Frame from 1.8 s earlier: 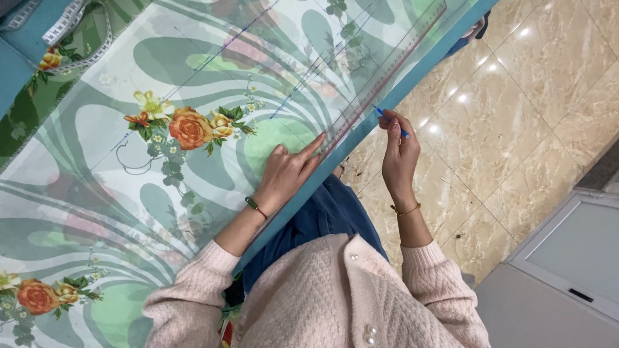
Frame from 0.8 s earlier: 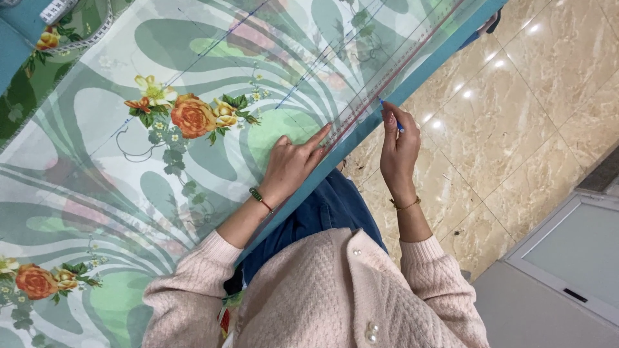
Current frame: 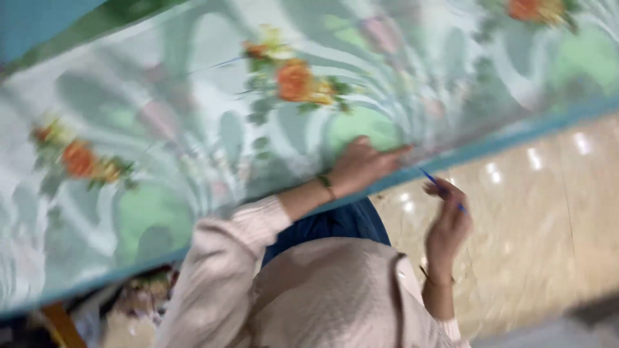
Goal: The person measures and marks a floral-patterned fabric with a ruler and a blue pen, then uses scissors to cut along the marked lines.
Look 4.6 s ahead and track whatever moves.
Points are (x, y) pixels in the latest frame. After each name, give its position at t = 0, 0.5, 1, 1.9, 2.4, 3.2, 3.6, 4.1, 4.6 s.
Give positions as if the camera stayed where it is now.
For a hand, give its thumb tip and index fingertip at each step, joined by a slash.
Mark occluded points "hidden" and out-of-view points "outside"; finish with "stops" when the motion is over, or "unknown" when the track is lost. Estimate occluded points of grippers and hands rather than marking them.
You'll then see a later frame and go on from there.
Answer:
clear ruler with red edge: (469, 130) (470, 124) (484, 121) (491, 121) stops
blue pen: (442, 189) (456, 175) (473, 167) (496, 152) (453, 175) (416, 185) (444, 174) (418, 191) (401, 193)
left hand: (395, 165)/(411, 147) (403, 154)/(420, 138) (391, 162)/(412, 144) stops
right hand: (458, 194)/(438, 183) (470, 178)/(461, 173) (481, 175)/(475, 158) (502, 158)/(500, 142) (457, 178)/(452, 162) (412, 189)/(411, 174) (444, 179)/(441, 163) (416, 192)/(413, 179) (395, 194)/(394, 183)

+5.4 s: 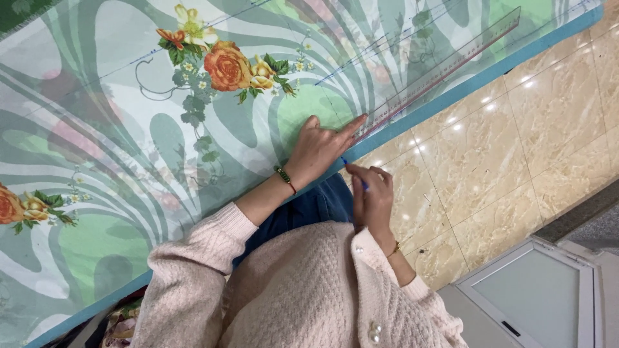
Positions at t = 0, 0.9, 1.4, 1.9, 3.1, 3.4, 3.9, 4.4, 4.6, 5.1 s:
clear ruler with red edge: (435, 74) (435, 75) (360, 82) (234, 40) (158, 110) (151, 102) (150, 81) outside outside outside
blue pen: (355, 174) (360, 188) (373, 202) (370, 199) (351, 179) (354, 133) (310, 38) outside outside outside
left hand: (350, 139)/(366, 115) (348, 139)/(365, 116) (325, 133)/(334, 102) (240, 140)/(225, 107) (240, 167)/(238, 162) (286, 156)/(274, 147) (275, 177)/(266, 164) (281, 180)/(275, 166) (283, 179)/(276, 168) (287, 177)/(282, 166)
right hand: (353, 175)/(346, 168) (359, 185)/(349, 180) (371, 199)/(360, 192) (366, 197)/(357, 190) (336, 195)/(329, 169) (341, 147)/(332, 123) (305, 62)/(287, 37) outside outside outside

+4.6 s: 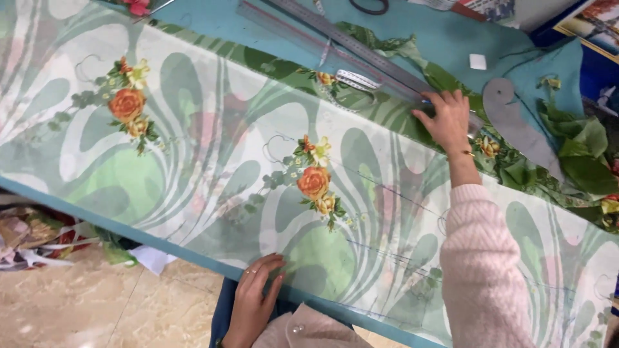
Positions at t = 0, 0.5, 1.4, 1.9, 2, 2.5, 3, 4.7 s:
blue pen: (427, 101) (420, 95) (84, 170) outside outside outside hidden hidden
large dark tailor's scissors: (366, 4) (366, 4) (366, 4) (366, 4) (366, 4) (366, 4) (366, 4) (365, 17)
left hand: (281, 275)/(284, 264) (284, 277)/(288, 266) (92, 328)/(100, 317) outside outside outside (30, 324)/(40, 312) (174, 272)/(167, 278)
right hand: (412, 111)/(425, 94) (422, 96)/(429, 98) (90, 160)/(86, 161) outside outside outside (104, 128)/(96, 108) (396, 61)/(402, 54)

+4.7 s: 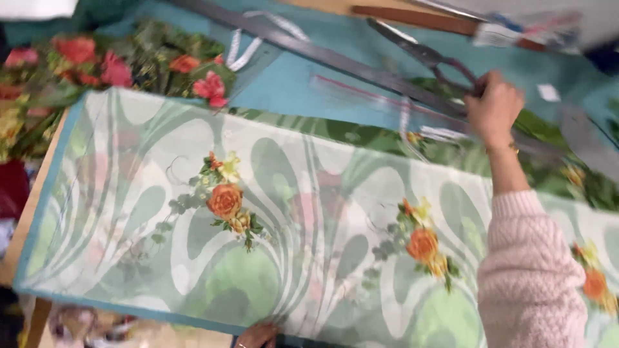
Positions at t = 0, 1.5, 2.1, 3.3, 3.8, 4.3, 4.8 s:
large dark tailor's scissors: (430, 58) outside outside outside outside outside outside
left hand: (274, 342)/outside outside outside outside outside stops
right hand: (474, 99)/(481, 92) outside outside outside outside outside outside

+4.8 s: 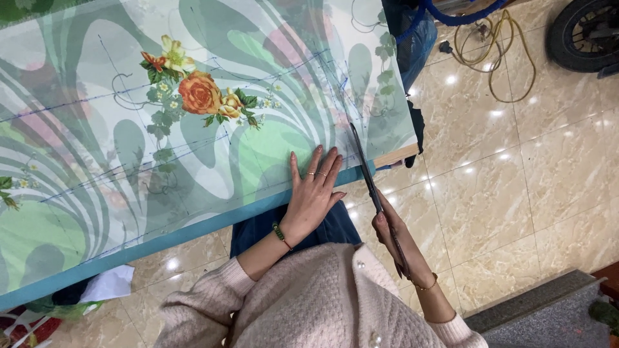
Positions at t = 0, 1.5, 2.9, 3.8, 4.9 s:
large dark tailor's scissors: (376, 200) (359, 176) (342, 159) (337, 155) (330, 149)
green floral-patterned fabric: (171, 143) (167, 139) (145, 106) (138, 80) (130, 66)
left hand: (346, 192)/(342, 158) (345, 172)/(341, 160) (401, 19)/outside (393, 57)/(389, 50) (395, 51)/(391, 44)
right hand: (378, 212)/(371, 188) (362, 185)/(344, 192) (338, 169)/(321, 178) (332, 162)/(315, 168) (322, 157)/(320, 178)

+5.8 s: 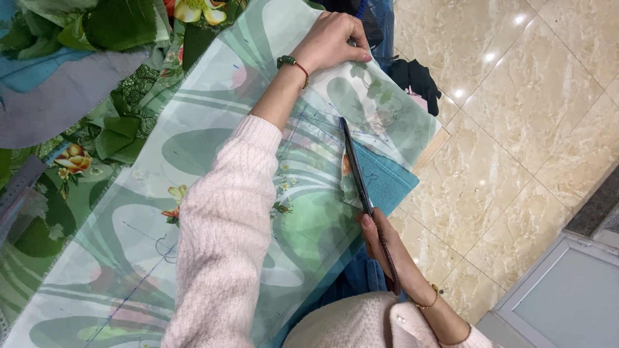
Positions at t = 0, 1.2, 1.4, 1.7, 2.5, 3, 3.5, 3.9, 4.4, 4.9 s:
large dark tailor's scissors: (367, 203) (363, 197) (371, 195) (391, 182) (419, 140) (414, 130) (409, 127) (409, 129) (405, 129) (399, 130)
green floral-patterned fabric: (166, 242) (167, 242) (169, 242) (176, 244) (215, 259) stops
right hand: (364, 218)/(370, 234) (361, 211)/(365, 230) (375, 211)/(360, 224) (401, 194)/(404, 214) (436, 141)/(411, 167) (432, 128)/(413, 157) (429, 130)/(423, 156) (433, 133)/(408, 139) (423, 139)/(404, 159) (413, 141)/(397, 157)

